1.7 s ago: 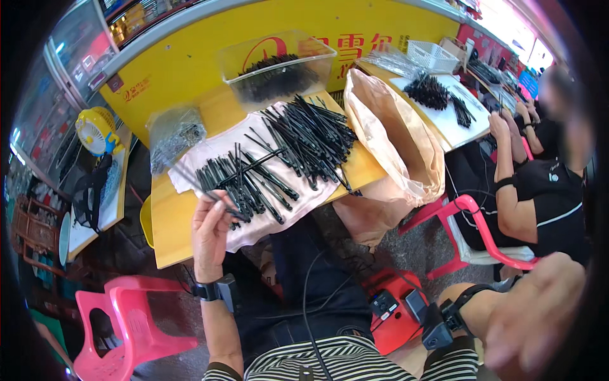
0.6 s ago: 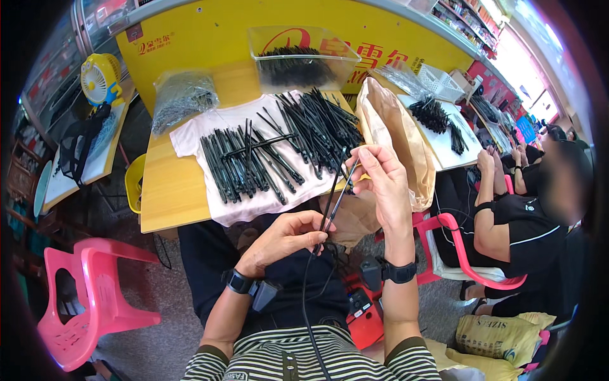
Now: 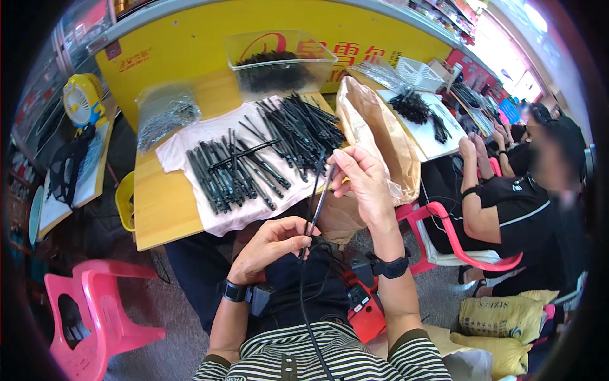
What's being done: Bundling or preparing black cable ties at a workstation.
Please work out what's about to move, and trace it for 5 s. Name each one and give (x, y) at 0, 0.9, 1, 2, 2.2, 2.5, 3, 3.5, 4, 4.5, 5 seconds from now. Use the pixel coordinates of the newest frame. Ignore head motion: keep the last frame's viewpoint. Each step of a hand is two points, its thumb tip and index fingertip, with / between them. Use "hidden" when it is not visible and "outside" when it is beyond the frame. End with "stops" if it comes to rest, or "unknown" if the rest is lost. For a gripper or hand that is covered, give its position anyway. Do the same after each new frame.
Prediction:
black hinged two-pronged rod: (317, 205) (281, 175) (288, 181) (301, 203) (298, 201) (275, 177) (264, 174) (274, 180) (271, 182) (269, 176) (281, 196)
left hand: (310, 243)/(315, 237) (286, 203)/(293, 197) (291, 208)/(296, 204) (290, 215)/(302, 217) (292, 217)/(297, 221) (277, 192)/(284, 194) (271, 185)/(277, 192) (275, 190)/(278, 200) (275, 196)/(283, 200) (279, 199)/(283, 202) (268, 192)/(279, 190)
right hand: (341, 153)/(334, 161) (391, 197)/(383, 201) (387, 198)/(378, 202) (315, 204)/(312, 205) (311, 200)/(308, 200) (321, 175)/(317, 161) (288, 257)/(280, 260) (310, 180)/(293, 176) (334, 131)/(328, 125) (293, 216)/(289, 219) (303, 234)/(300, 236)

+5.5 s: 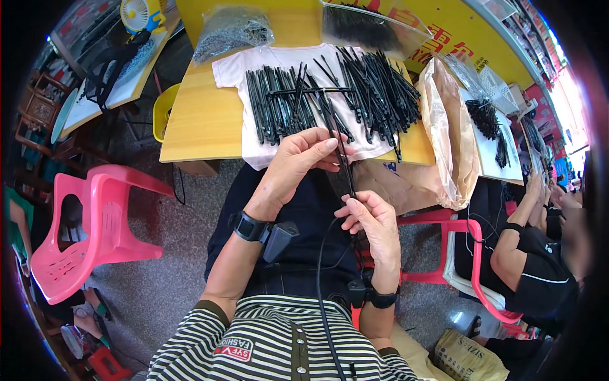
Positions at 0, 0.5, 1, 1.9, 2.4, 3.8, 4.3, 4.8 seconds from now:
black hinged two-pronged rod: (341, 152) (343, 156) (339, 164) (363, 169) (370, 171) (369, 174) (357, 172) (365, 173)
left hand: (334, 139)/(345, 143) (334, 142)/(343, 141) (305, 114)/(312, 116) (332, 123)/(339, 127) (343, 128)/(350, 131) (342, 131)/(347, 136) unknown
right hand: (354, 199)/(347, 198) (353, 199)/(345, 199) (361, 204)/(358, 201) (381, 205)/(384, 200) (385, 205)/(389, 199) unknown

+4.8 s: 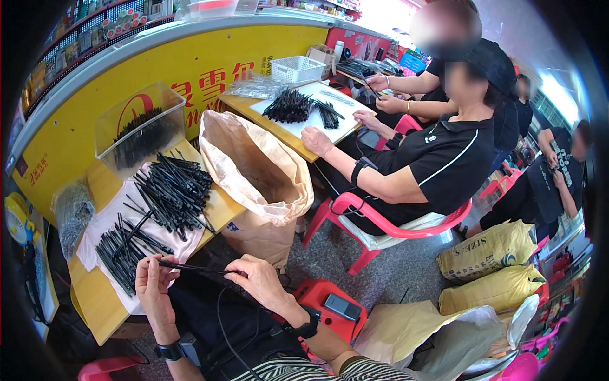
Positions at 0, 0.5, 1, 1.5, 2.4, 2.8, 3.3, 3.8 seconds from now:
black hinged two-pronged rod: (193, 268) (193, 268) (192, 268) (194, 244) (246, 193) (282, 182) (300, 179) (238, 251)
right hand: (230, 275)/(231, 269) (230, 275)/(231, 269) (228, 276)/(230, 269) (222, 275)/(223, 273) (268, 238)/(266, 237) (286, 234)/(283, 231) (304, 227)/(298, 227) (269, 259)/(263, 251)

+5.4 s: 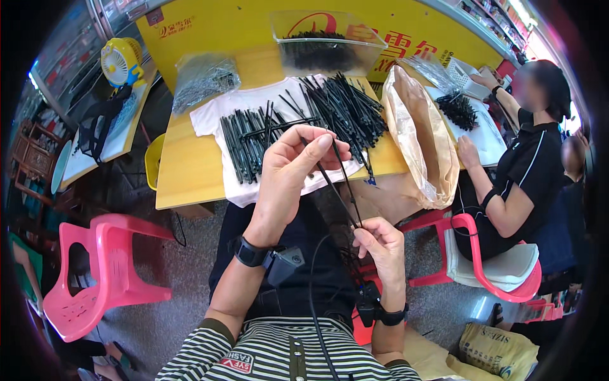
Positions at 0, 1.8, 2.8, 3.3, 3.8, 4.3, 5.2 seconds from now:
black hinged two-pronged rod: (340, 186) (356, 183) (402, 189) (374, 182) (346, 177) stops
left hand: (324, 138)/(331, 141) (272, 198)/(274, 193) (265, 193)/(268, 191) stops
right hand: (358, 231)/(356, 227) (359, 214)/(357, 216) (403, 210)/(400, 208) (426, 212)/(423, 210) (351, 208)/(350, 211) (347, 210)/(346, 210) (347, 212)/(344, 211)

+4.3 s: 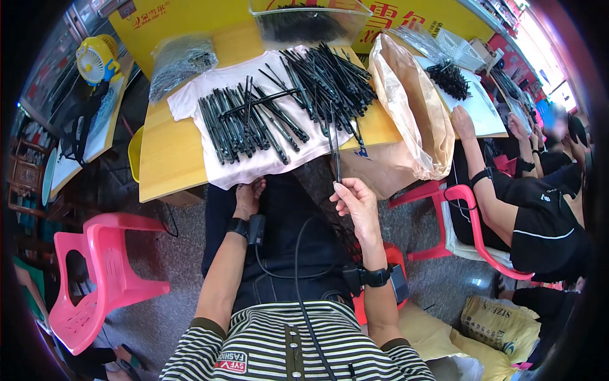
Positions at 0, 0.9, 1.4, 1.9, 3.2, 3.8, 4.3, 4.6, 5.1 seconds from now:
black hinged two-pronged rod: (335, 150) (336, 151) (338, 151) hidden (345, 146) (341, 144) (364, 136) (373, 131) (349, 135)
left hand: (256, 176)/(258, 173) (254, 174)/(257, 173) (254, 174)/(257, 173) (254, 177)/(258, 174) (255, 174)/(258, 172) (255, 177)/(258, 175) (252, 175)/(258, 173) (299, 202)/(309, 200) (334, 135)/(343, 127)

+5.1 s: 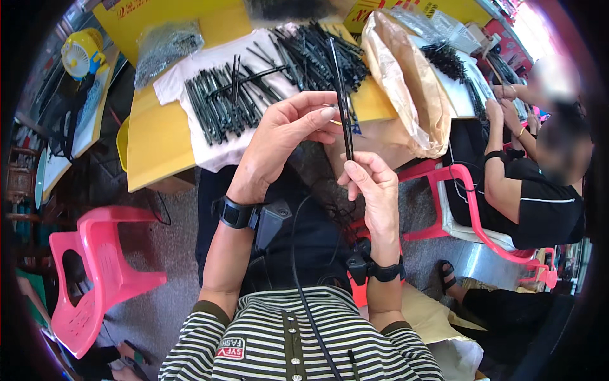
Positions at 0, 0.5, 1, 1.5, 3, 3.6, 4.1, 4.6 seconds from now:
black hinged two-pronged rod: (343, 110) (313, 119) (318, 112) (324, 134) (359, 109) (363, 113) (363, 114) (366, 119)
left hand: (327, 109)/(336, 102) (303, 108)/(308, 110) (312, 111)/(315, 110) (309, 117)/(313, 120) (165, 110)/(171, 99) stops

